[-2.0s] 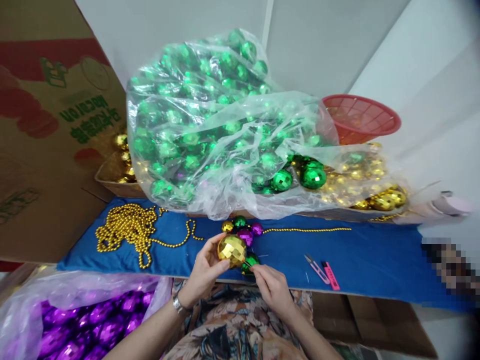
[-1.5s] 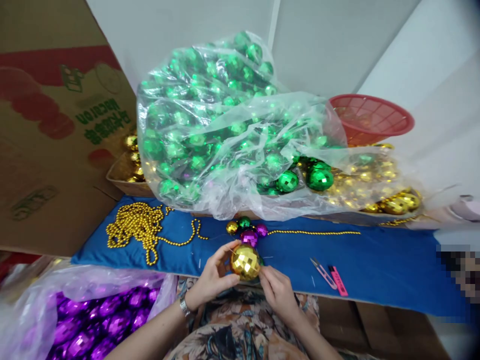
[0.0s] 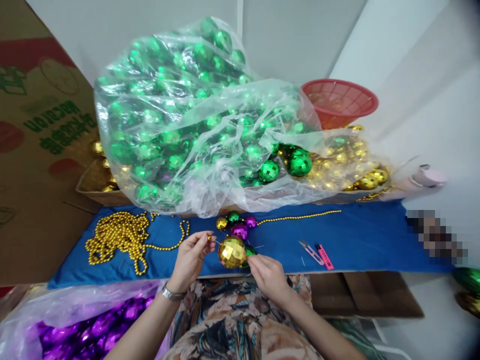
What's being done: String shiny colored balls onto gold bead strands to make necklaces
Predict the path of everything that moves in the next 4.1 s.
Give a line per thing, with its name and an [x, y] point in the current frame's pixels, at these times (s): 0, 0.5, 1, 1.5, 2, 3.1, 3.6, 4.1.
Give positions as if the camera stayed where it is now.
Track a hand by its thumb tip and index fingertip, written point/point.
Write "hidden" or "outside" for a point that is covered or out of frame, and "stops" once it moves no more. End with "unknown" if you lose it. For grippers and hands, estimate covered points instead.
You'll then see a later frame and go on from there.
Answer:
large gold faceted ball: [232, 253] [237, 252] [245, 251] [274, 249] [281, 246] [256, 247] [236, 236] [230, 251]
long needle with white thread: [218, 242] [222, 241] [230, 239] hidden hidden [405, 216] [395, 224] [393, 214]
gold bead strand with colored balls: [251, 222] [251, 222] [251, 222] [251, 222] [251, 222] [252, 221] [248, 223] [237, 226]
left hand: [208, 235]/[210, 234] [217, 238]/[218, 234] [225, 236]/[223, 230] [270, 240]/[269, 241] [277, 235]/[279, 225] [214, 254]/[225, 240] [256, 249]/[259, 238] [242, 250]/[248, 245]
right hand: [252, 262]/[247, 266] [256, 261]/[252, 265] [263, 261]/[258, 262] [280, 252]/[275, 248] [282, 246]/[274, 245] [387, 230]/[373, 228] [416, 237]/[400, 235] [373, 231]/[360, 225]

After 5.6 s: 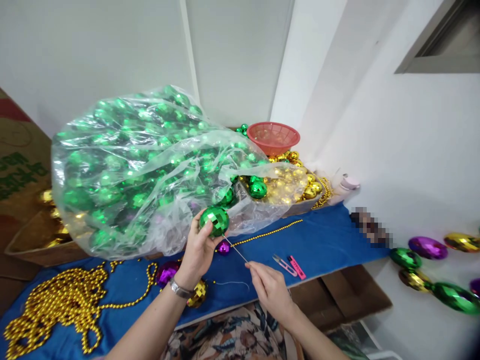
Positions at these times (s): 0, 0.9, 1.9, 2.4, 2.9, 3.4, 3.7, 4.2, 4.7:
large green faceted ball: [215, 221] [228, 255] [224, 260] [223, 260] [223, 263] [226, 267] [226, 267] [230, 273] [217, 278]
long needle with white thread: [236, 250] [244, 267] [240, 271] [238, 272] [238, 273] hidden hidden hidden hidden
left hand: [211, 220]/[208, 210] [229, 269]/[219, 239] [223, 273]/[214, 243] [221, 274]/[214, 244] [222, 278]/[213, 246] [224, 283]/[217, 249] [226, 282]/[218, 249] [149, 269]/[150, 272] [143, 260]/[143, 263]
right hand: [254, 271]/[243, 266] [252, 273]/[242, 273] [248, 278]/[238, 278] [248, 279]/[238, 278] [247, 279]/[237, 280] [245, 280]/[238, 284] [244, 279]/[237, 280] [242, 280]/[241, 291] [234, 283]/[232, 294]

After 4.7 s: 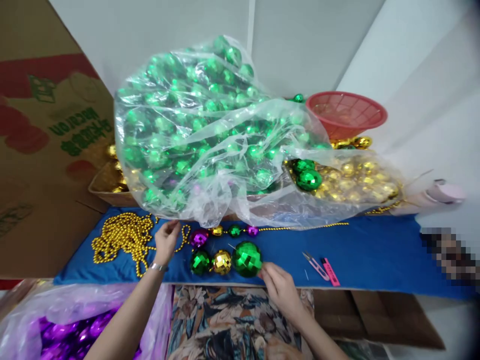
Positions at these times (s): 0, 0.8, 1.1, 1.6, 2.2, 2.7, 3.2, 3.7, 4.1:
large green faceted ball: [247, 259] [240, 260] [246, 260] [255, 265] [258, 275] [250, 265] [247, 258] [257, 257] [266, 257]
long needle with white thread: hidden [226, 251] [234, 252] [245, 249] [261, 244] [396, 241] [386, 233] [313, 242] [336, 225]
left hand: [181, 221]/[180, 224] [217, 243]/[217, 240] [232, 252]/[232, 250] [249, 254]/[251, 253] [269, 285]/[270, 256] [256, 273]/[256, 258] [257, 264]/[259, 251] [276, 264]/[282, 266] [238, 277]/[246, 272]
right hand: [264, 271]/[261, 280] [260, 275]/[255, 278] [261, 268]/[256, 260] [260, 263]/[252, 258] [268, 269]/[259, 270] [374, 251]/[362, 247] [367, 252]/[351, 250] [307, 256]/[295, 257] [324, 248]/[316, 251]

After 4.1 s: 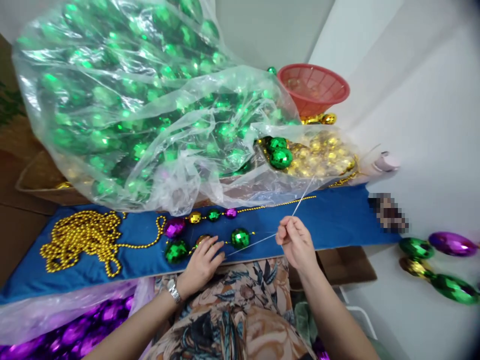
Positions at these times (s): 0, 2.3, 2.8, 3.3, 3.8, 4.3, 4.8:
clear plastic bag of green balls: [146, 105] [145, 66] [153, 84] [134, 52] [128, 62] [136, 79] [165, 94]
left hand: [217, 259]/[224, 253] [205, 131]/[197, 113] unknown
right hand: [290, 221]/[285, 224] [228, 85]/[232, 66] [194, 105]/[192, 96] [206, 65]/[213, 41] [206, 101]/[207, 95] [220, 126]/[211, 122] [223, 96]/[220, 91]

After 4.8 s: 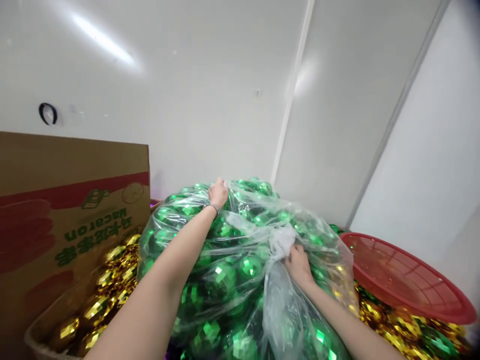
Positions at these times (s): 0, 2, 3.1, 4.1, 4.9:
clear plastic bag of green balls: [244, 270] [227, 246] [220, 206] [217, 224] [218, 231]
left hand: [225, 184]/[224, 185] [186, 221]/[181, 212] [261, 227]/[268, 212] [271, 281]/[278, 268] unknown
right hand: [287, 257]/[282, 248] [258, 223]/[255, 215] unknown

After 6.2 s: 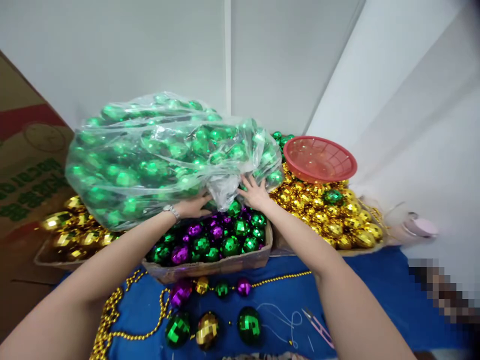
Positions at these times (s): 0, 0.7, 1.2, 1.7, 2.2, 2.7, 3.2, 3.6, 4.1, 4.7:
clear plastic bag of green balls: [171, 160] [172, 163] [175, 167] [178, 162] [171, 149] [177, 157] [173, 167] [173, 172] [193, 206] [193, 206]
left hand: [211, 210]/[218, 195] [211, 203]/[213, 192] [215, 214]/[219, 199] [195, 192]/[208, 174] [200, 166]/[201, 143] [201, 191]/[201, 168] [207, 198]/[209, 187] [214, 212]/[221, 196] [226, 263]/[232, 248] [247, 335]/[250, 320]
right hand: [243, 201]/[235, 187] [230, 206]/[220, 189] [232, 206]/[224, 189] [235, 196]/[225, 178] [235, 191]/[225, 171] [236, 202]/[230, 188] [242, 177]/[243, 172] [240, 186]/[246, 185] [265, 290]/[261, 287] [289, 324]/[289, 321]

